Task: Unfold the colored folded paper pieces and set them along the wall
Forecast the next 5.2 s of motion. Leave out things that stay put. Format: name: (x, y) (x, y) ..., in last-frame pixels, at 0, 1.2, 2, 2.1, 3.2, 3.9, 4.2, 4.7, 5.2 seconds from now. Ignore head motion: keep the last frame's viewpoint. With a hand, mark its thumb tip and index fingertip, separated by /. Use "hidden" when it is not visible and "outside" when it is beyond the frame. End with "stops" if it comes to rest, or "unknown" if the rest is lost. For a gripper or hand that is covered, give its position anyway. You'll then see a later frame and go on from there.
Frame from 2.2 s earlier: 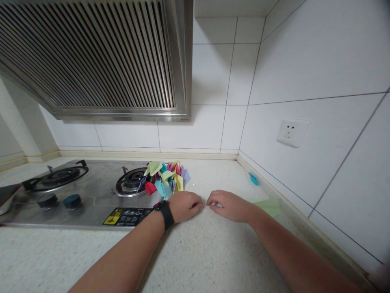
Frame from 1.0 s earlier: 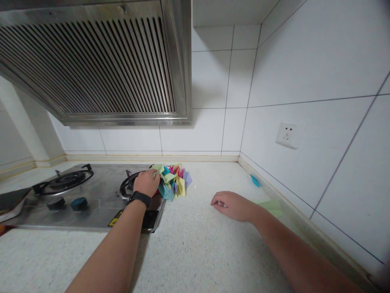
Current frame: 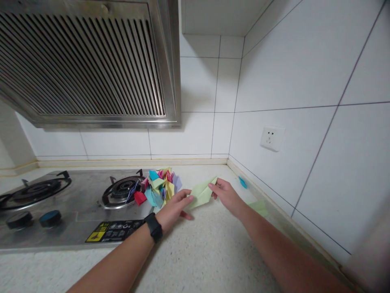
light green paper airplane: (202, 194) (201, 202) (201, 210) (199, 209) (194, 204) (210, 186) (207, 189) (199, 200) (201, 204)
left hand: (194, 195)/(197, 195) (188, 190)/(189, 198) (195, 199)/(195, 204) (195, 199)/(195, 203) (192, 194)/(194, 198) (200, 210)/(198, 217) (198, 206)/(197, 214) (193, 197)/(191, 188) (193, 196)/(189, 196)
right hand: (209, 183)/(208, 187) (209, 185)/(211, 191) (204, 192)/(206, 196) (204, 192)/(206, 196) (201, 201)/(202, 203) (212, 183)/(207, 182) (210, 186)/(207, 187) (203, 195)/(203, 197) (202, 197)/(200, 199)

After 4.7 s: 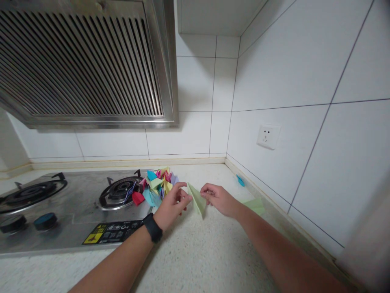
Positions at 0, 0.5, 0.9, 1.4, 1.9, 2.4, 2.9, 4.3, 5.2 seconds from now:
light green paper airplane: (197, 199) (199, 203) (211, 184) (234, 183) (232, 179) (234, 184) (237, 190) (255, 207) (255, 207)
left hand: (191, 196)/(189, 187) (191, 195)/(187, 195) (192, 195)/(187, 184) (198, 207)/(198, 203) (199, 211)/(200, 211) (199, 214)/(200, 216) (198, 216)/(199, 219) (198, 219)/(198, 225) (196, 219)/(195, 222)
right hand: (201, 194)/(201, 196) (200, 196)/(199, 198) (217, 179)/(215, 179) (239, 177)/(237, 180) (236, 176)/(235, 178) (239, 177)/(237, 180) (243, 184)/(243, 188) (247, 205)/(242, 205) (220, 197)/(216, 196)

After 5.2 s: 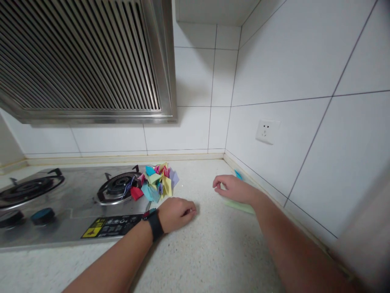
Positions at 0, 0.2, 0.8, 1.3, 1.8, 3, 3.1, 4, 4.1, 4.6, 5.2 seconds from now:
small purple folded paper: hidden hidden hidden hidden (188, 189) (193, 197) (193, 197) (194, 191) (194, 191) (195, 192) (193, 185)
left hand: (194, 213)/(194, 216) (193, 213)/(193, 215) (162, 184)/(159, 184) (156, 187)/(152, 191) (180, 185)/(179, 191) (192, 199)/(188, 203) (192, 201)/(187, 203) (187, 192)/(187, 194) (186, 190)/(186, 192) (188, 191)/(187, 194) (191, 192)/(192, 198)
right hand: (218, 192)/(215, 190) (204, 213)/(199, 208) (205, 212)/(200, 208) (206, 212)/(201, 208) (196, 193)/(195, 191) (196, 195)/(198, 198) (196, 195)/(198, 197) (198, 191)/(200, 193) (199, 190)/(200, 192) (200, 190)/(201, 192) (200, 188)/(200, 187)

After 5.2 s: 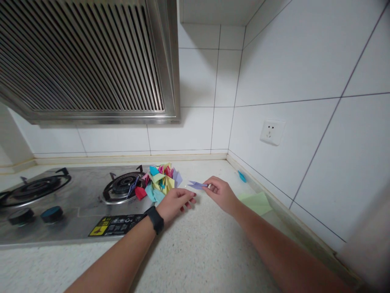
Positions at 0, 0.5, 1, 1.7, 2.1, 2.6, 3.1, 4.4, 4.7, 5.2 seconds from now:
small purple folded paper: (197, 186) (192, 188) (197, 198) (196, 201) (196, 199) (197, 198) (197, 197) (199, 197) (199, 198) (199, 194)
left hand: (194, 193)/(195, 198) (195, 195)/(192, 198) (195, 200)/(195, 204) (198, 205)/(196, 207) (196, 203)/(195, 205) (196, 203)/(196, 204) (196, 203)/(195, 205) (198, 202)/(197, 203) (198, 203)/(196, 205) (198, 199)/(194, 205)
right hand: (204, 189)/(203, 188) (199, 200)/(195, 194) (198, 193)/(200, 195) (198, 195)/(199, 198) (198, 195)/(200, 198) (198, 193)/(200, 196) (200, 191)/(201, 193) (198, 192)/(200, 197) (198, 194)/(199, 198) (200, 188)/(203, 194)

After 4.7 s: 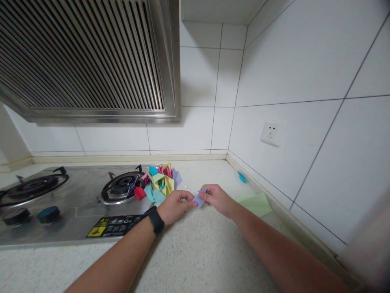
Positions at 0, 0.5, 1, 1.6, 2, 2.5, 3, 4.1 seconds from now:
small purple folded paper: (199, 199) (200, 193) (201, 194) (202, 195) (197, 182) (200, 178) (223, 162) (228, 161)
left hand: (198, 204)/(197, 205) (198, 200)/(194, 205) (197, 201)/(194, 206) (199, 200)/(197, 209) (195, 190)/(194, 200) (201, 204)/(205, 192) (201, 205)/(208, 206) (201, 205)/(207, 207)
right hand: (198, 194)/(200, 198) (201, 188)/(203, 194) (203, 187)/(204, 193) (202, 187)/(204, 193) (202, 190)/(203, 187) (205, 183)/(203, 181) (229, 167)/(228, 165) (220, 171)/(228, 171)

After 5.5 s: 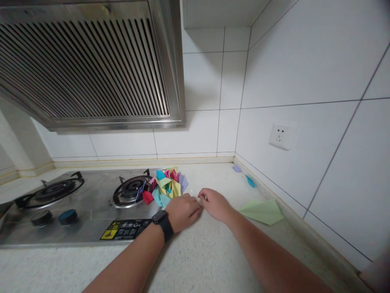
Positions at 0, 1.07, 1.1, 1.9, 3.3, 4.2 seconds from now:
light green paper airplane: (165, 181) (165, 181) (165, 181) (166, 173) (195, 180) (195, 179)
left hand: (199, 210)/(201, 212) (160, 185)/(162, 182) (160, 185)/(162, 182) (159, 178)/(159, 176) (191, 191)/(191, 190) (189, 190)/(188, 192)
right hand: (202, 198)/(199, 199) (202, 199)/(200, 200) (202, 199)/(200, 200) (202, 200)/(200, 202) (203, 185)/(204, 188) (206, 184)/(206, 188)

